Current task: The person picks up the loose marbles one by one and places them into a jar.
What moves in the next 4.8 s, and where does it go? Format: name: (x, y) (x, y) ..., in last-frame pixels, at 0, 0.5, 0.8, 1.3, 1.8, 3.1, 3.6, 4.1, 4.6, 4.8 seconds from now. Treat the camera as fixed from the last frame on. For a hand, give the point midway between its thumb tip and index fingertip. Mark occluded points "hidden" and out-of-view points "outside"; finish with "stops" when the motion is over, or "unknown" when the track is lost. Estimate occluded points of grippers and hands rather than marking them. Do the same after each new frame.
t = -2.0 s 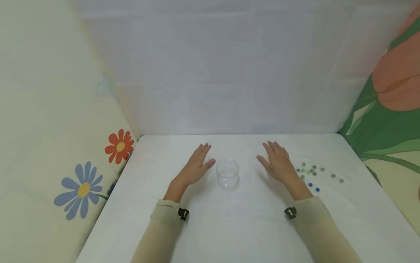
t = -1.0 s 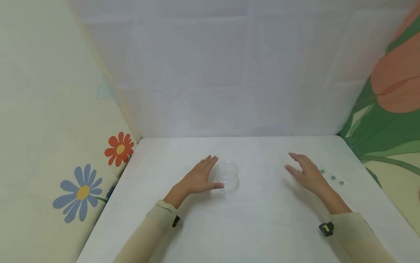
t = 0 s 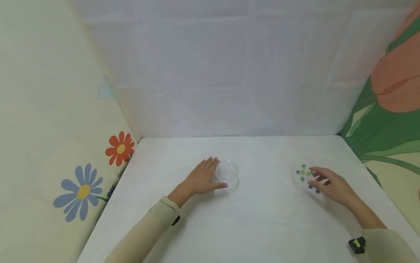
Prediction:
blue glass marble: (318, 191) (318, 191) (318, 191) (318, 191) (318, 192) (305, 177) (295, 170) (286, 166) (278, 162) (274, 161)
right hand: (302, 175) (310, 186) (310, 189) (309, 191) (309, 192) (296, 177) (286, 169) (278, 164) (269, 161) (265, 160)

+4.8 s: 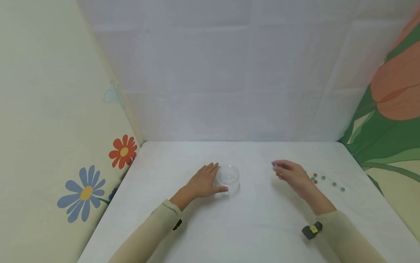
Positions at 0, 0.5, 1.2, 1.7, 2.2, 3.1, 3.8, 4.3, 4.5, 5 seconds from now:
blue glass marble: (274, 165) (266, 163) (258, 160) (250, 159) (244, 160) (234, 164) hidden hidden hidden hidden
right hand: (266, 165) (258, 163) (249, 160) (243, 159) (235, 160) (226, 164) (231, 164) (240, 165) (244, 165) (256, 167)

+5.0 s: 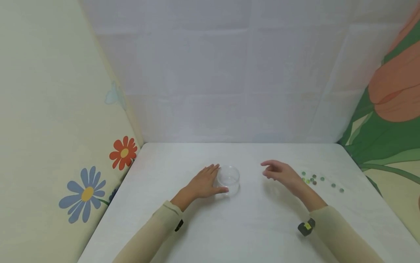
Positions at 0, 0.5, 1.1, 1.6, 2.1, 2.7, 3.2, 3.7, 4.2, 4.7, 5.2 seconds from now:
blue glass marble: (310, 194) (310, 194) (310, 194) (310, 194) (310, 194) (310, 194) (310, 194) (310, 192) (305, 185) (298, 176) (283, 171)
right hand: (255, 168) (270, 171) (294, 174) (300, 182) (301, 188) (303, 192) (303, 193) (303, 193) (298, 186) (289, 177) (275, 172)

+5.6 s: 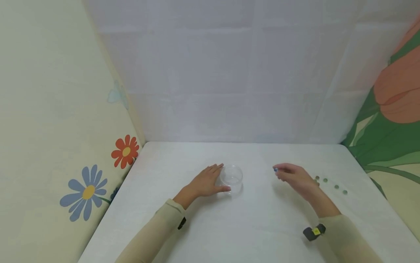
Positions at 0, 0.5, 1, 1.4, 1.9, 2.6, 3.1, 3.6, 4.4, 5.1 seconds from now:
blue glass marble: (275, 169) (265, 167) (255, 166) (250, 165) (242, 166) (237, 167) (235, 172) (232, 177) stops
right hand: (267, 170) (257, 168) (248, 167) (242, 167) (235, 167) (230, 169) (230, 169) (237, 169) (260, 171) (275, 171)

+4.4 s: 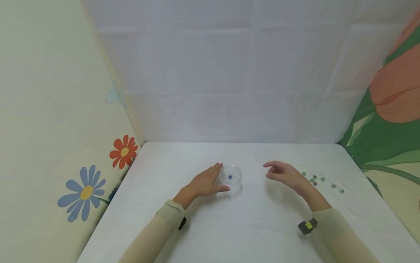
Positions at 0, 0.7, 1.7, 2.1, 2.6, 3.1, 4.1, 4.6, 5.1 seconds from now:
right hand: (258, 170) (272, 171) (299, 180) (308, 181) (323, 183) (333, 184) (338, 191) (335, 192) unknown

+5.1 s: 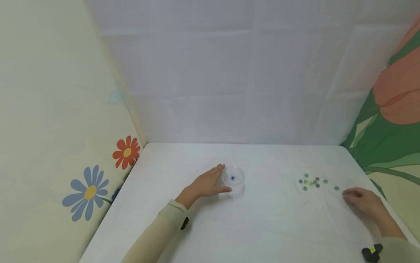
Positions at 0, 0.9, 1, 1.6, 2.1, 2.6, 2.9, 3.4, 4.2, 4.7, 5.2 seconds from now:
green glass marble: (338, 190) (326, 185) (325, 184) (315, 181) (304, 178) (293, 175) (287, 174) (276, 173) (254, 171) (246, 171) (240, 170)

